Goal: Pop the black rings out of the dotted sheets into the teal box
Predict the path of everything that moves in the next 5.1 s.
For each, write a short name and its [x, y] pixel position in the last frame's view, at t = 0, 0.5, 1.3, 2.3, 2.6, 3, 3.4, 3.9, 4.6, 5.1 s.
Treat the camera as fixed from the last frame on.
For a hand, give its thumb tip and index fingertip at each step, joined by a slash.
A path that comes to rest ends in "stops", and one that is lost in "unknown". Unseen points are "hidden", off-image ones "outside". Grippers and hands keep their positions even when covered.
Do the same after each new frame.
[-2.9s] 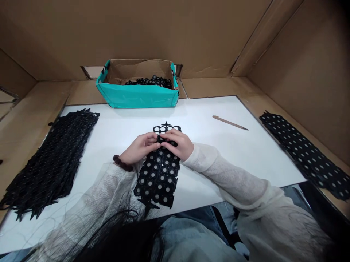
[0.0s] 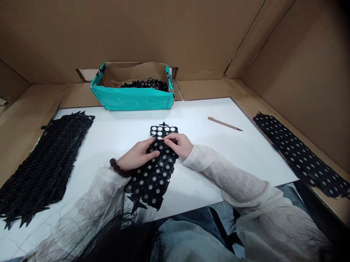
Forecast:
black dotted rubber sheet: [155, 167] [156, 165] [157, 156] [156, 159] [155, 159] [155, 159] [156, 158] [148, 155] stops
brown pointed tool: [225, 124] [225, 124] [225, 124] [225, 124] [225, 124] [225, 124] [225, 124] [225, 126] [158, 147] [158, 146]
small black ring: hidden [171, 130] [197, 61] hidden hidden hidden hidden hidden hidden hidden
left hand: [161, 151]/[159, 149] [161, 148]/[162, 147] [157, 141]/[152, 144] [158, 148]/[162, 138] [158, 149]/[164, 138] [158, 149]/[164, 139] [158, 147]/[161, 143] [146, 146]/[142, 151] [141, 144]/[135, 150] [140, 143]/[138, 147]
right hand: [164, 139]/[161, 141] [171, 128]/[170, 132] [201, 70]/[193, 60] [157, 142]/[153, 135] [156, 141]/[154, 137] [157, 139]/[154, 138] [190, 119]/[186, 115] [214, 120]/[216, 119] [168, 150]/[160, 146] [165, 150]/[156, 149]

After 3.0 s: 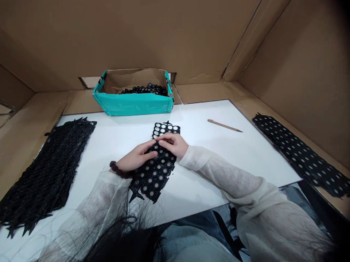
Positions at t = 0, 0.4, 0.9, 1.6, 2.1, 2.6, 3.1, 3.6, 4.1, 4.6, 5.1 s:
black dotted rubber sheet: [156, 163] [158, 162] [149, 159] [149, 161] [149, 159] [149, 156] [148, 156] [148, 155] [148, 151] [148, 153] [150, 154]
brown pointed tool: [225, 126] [225, 126] [225, 127] [160, 150] [159, 150] [158, 152] [157, 153] [154, 152] [152, 154] [151, 155] [160, 152]
left hand: [160, 152]/[165, 142] [160, 150]/[162, 147] [147, 150]/[143, 155] [143, 147]/[137, 154] [141, 147]/[140, 151] [139, 144]/[138, 145] [140, 144]/[138, 142] [141, 143]/[141, 142] [141, 142]/[141, 142] [142, 142]/[141, 142] [142, 144]/[141, 145]
right hand: [158, 142]/[155, 141] [190, 122]/[186, 119] [214, 123]/[215, 121] [169, 153]/[161, 150] [166, 153]/[158, 152] [165, 161]/[161, 162] [165, 161]/[159, 163] [155, 161]/[152, 162] [148, 166]/[149, 168] [147, 166]/[146, 166] [159, 154]/[162, 155]

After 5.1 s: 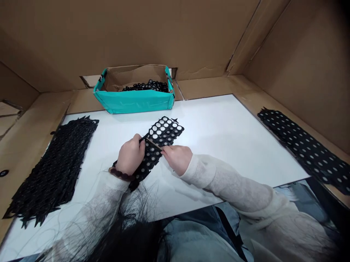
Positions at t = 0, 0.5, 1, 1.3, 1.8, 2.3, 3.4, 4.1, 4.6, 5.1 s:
black dotted rubber sheet: [151, 151] [152, 147] [150, 147] [135, 142] [141, 148] [161, 166] [155, 157] [158, 154] stops
brown pointed tool: [161, 148] [155, 146] [156, 145] [163, 147] [183, 108] [179, 116] [173, 144] [172, 151] [170, 151] [169, 153]
left hand: [143, 141]/[142, 142] [147, 142]/[146, 144] [136, 138]/[134, 139] [125, 135]/[124, 136] [144, 139]/[140, 137] [166, 154]/[162, 156] [151, 146]/[146, 146] [151, 146]/[149, 143] stops
right hand: [160, 151]/[163, 152] [157, 150]/[157, 151] [159, 149]/[160, 150] [165, 151]/[166, 152] [185, 121]/[181, 128] [178, 127]/[178, 132] [172, 145]/[175, 150] [175, 153]/[177, 154] [172, 154]/[169, 153] [170, 156]/[169, 153]

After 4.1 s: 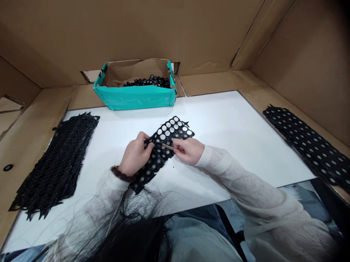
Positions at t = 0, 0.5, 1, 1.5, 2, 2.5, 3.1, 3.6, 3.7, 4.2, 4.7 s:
brown pointed tool: [173, 148] [171, 149] [170, 150] [167, 147] [167, 143] [217, 121] [223, 124] stops
left hand: [152, 143]/[150, 140] [153, 143]/[151, 141] [153, 143]/[151, 140] [153, 145]/[153, 142] [152, 142]/[150, 139] [150, 139]/[148, 137] [148, 138]/[151, 134] [150, 138]/[152, 136] [149, 137]/[151, 137] [147, 137]/[149, 138] [153, 142]/[150, 143]
right hand: [176, 151]/[178, 152] [173, 152]/[170, 150] [171, 154]/[170, 150] [167, 150]/[164, 149] [167, 143]/[166, 142] [218, 124]/[218, 123] [157, 138]/[157, 130] [157, 134]/[156, 129] [159, 132]/[158, 129] [170, 122]/[168, 122] [160, 137]/[159, 139]

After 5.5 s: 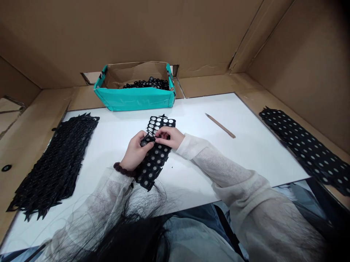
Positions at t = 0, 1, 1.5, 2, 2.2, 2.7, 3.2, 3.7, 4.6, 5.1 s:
black dotted rubber sheet: [156, 151] [158, 147] [158, 146] [162, 147] [169, 150] [169, 149] stops
left hand: [154, 142]/[149, 142] [150, 140]/[147, 132] [148, 141]/[149, 132] [152, 141]/[151, 131] [155, 142]/[156, 139] [153, 139]/[152, 140] [155, 138]/[151, 141] [152, 137]/[148, 141] [158, 146]/[149, 142] [156, 145]/[158, 143]
right hand: [154, 140]/[156, 138] [180, 107]/[180, 104] [158, 73]/[155, 67] [154, 135]/[160, 134] [165, 136]/[169, 137] [167, 134]/[163, 135] [161, 136]/[165, 132] [166, 131]/[169, 128] [165, 137]/[167, 141] [162, 143]/[167, 141]

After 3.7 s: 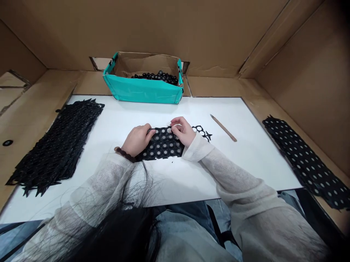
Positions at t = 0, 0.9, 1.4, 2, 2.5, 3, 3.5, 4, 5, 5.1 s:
left hand: [155, 131]/[151, 134] [160, 140]/[151, 136] [158, 138]/[160, 137] [157, 137]/[157, 139] [157, 135]/[156, 136] [157, 138]/[161, 135] [157, 138]/[161, 135] [158, 136]/[158, 138] [158, 136]/[156, 140] [158, 136]/[156, 140]
right hand: [170, 127]/[173, 124] [168, 132]/[169, 136] [164, 138]/[168, 136] [172, 133]/[169, 133] [175, 124]/[173, 126] [161, 134]/[165, 134] [166, 135]/[166, 132] [173, 131]/[168, 128] [155, 142]/[165, 142] [154, 143]/[165, 142]

